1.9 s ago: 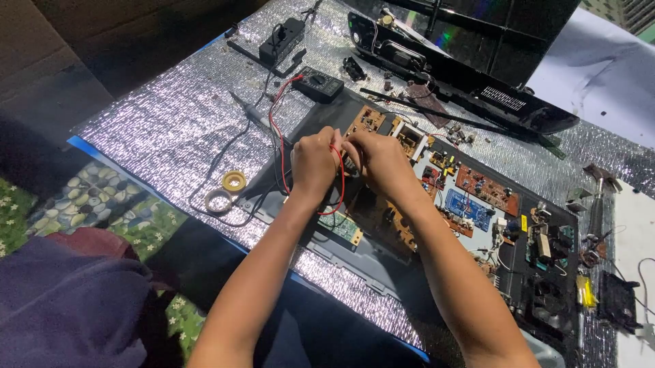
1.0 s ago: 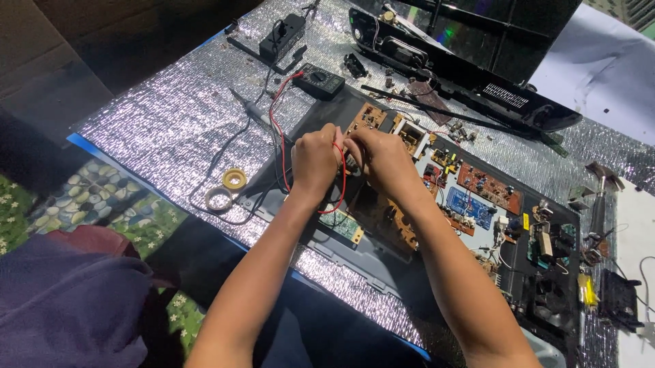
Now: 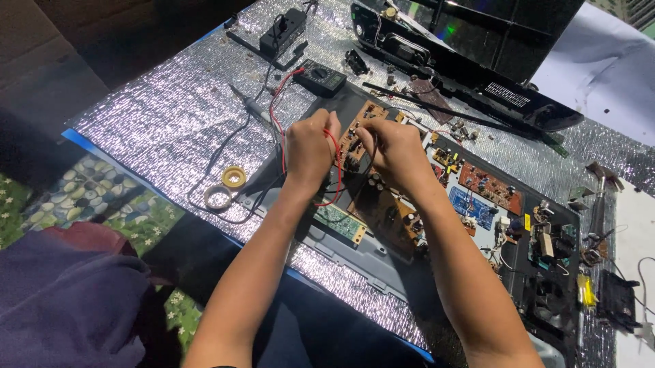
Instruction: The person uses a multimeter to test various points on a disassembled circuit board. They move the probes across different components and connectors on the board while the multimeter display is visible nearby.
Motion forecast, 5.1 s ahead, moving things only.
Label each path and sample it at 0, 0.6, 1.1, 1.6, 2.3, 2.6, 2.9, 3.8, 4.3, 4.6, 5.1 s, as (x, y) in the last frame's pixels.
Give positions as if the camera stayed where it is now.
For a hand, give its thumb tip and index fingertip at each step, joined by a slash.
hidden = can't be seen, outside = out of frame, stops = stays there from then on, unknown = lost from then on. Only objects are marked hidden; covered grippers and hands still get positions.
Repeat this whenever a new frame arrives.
red multimeter probe with lead: (326, 132) (307, 110) (325, 115) (333, 118) stops
black multimeter probe with lead: (366, 128) (379, 118) (375, 119) stops
left hand: (332, 116)/(330, 137) (310, 90)/(311, 115) (330, 104)/(327, 123) (334, 108)/(332, 125) (333, 109)/(331, 125) (336, 112)/(332, 126) (333, 111)/(330, 126) (334, 111)/(331, 126) (334, 111)/(331, 127) (330, 108)/(329, 124) (336, 110)/(332, 126)

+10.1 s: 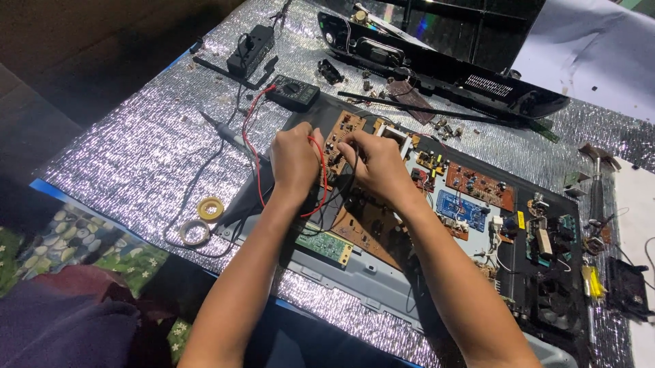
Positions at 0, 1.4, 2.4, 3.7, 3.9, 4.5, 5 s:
red multimeter probe with lead: (311, 139) (312, 139) (313, 141) (314, 137) (315, 133) (324, 136) (323, 136)
left hand: (311, 131)/(312, 146) (315, 130)/(313, 147) (312, 131)/(311, 149) (318, 126)/(323, 146) (317, 120)/(321, 141) (325, 128)/(325, 141) (323, 126)/(322, 140)

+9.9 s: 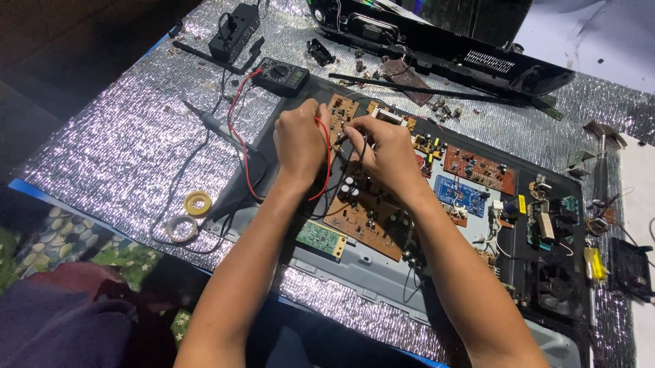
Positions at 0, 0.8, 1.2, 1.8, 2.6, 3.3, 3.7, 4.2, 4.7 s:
red multimeter probe with lead: (317, 120) (319, 122) (318, 123) (318, 121) (319, 123) (323, 121) (322, 120) (321, 108) (321, 106)
black multimeter probe with lead: (355, 128) (356, 129) (355, 130) (357, 127) (358, 129) (360, 127) (361, 127) (362, 113) (361, 111)
left hand: (318, 106)/(317, 127) (321, 111)/(317, 129) (320, 112)/(318, 130) (317, 110)/(318, 128) (321, 111)/(319, 131) (323, 109)/(322, 127) (325, 110)/(323, 125) (321, 99)/(321, 115) (319, 99)/(320, 112)
right hand: (345, 128)/(346, 129) (347, 131)/(346, 130) (348, 131)/(347, 131) (348, 129)/(348, 130) (348, 130)/(348, 129) (351, 127)/(349, 127) (351, 127)/(350, 130) (350, 113)/(350, 114) (350, 110)/(350, 110)

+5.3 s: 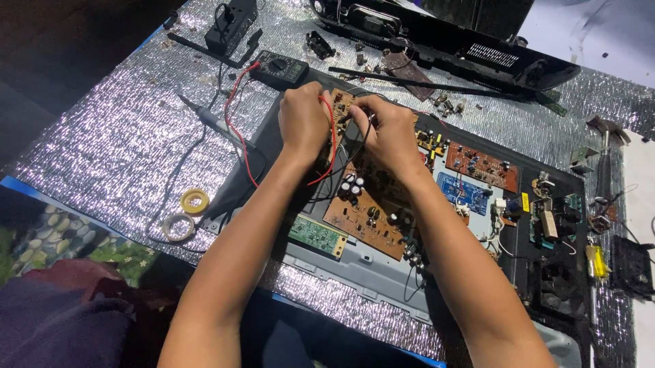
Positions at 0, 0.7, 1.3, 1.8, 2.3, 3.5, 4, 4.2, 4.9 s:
red multimeter probe with lead: (321, 98) (321, 96) (327, 97) (327, 97) (326, 97) (326, 95) (327, 95) (328, 94) (318, 81)
left hand: (320, 94)/(321, 108) (321, 93)/(322, 107) (326, 92)/(327, 105) (326, 91)/(326, 105) (325, 92)/(325, 104) (325, 88)/(324, 106) (327, 88)/(327, 105) (328, 88)/(328, 105) (318, 75)/(319, 92)

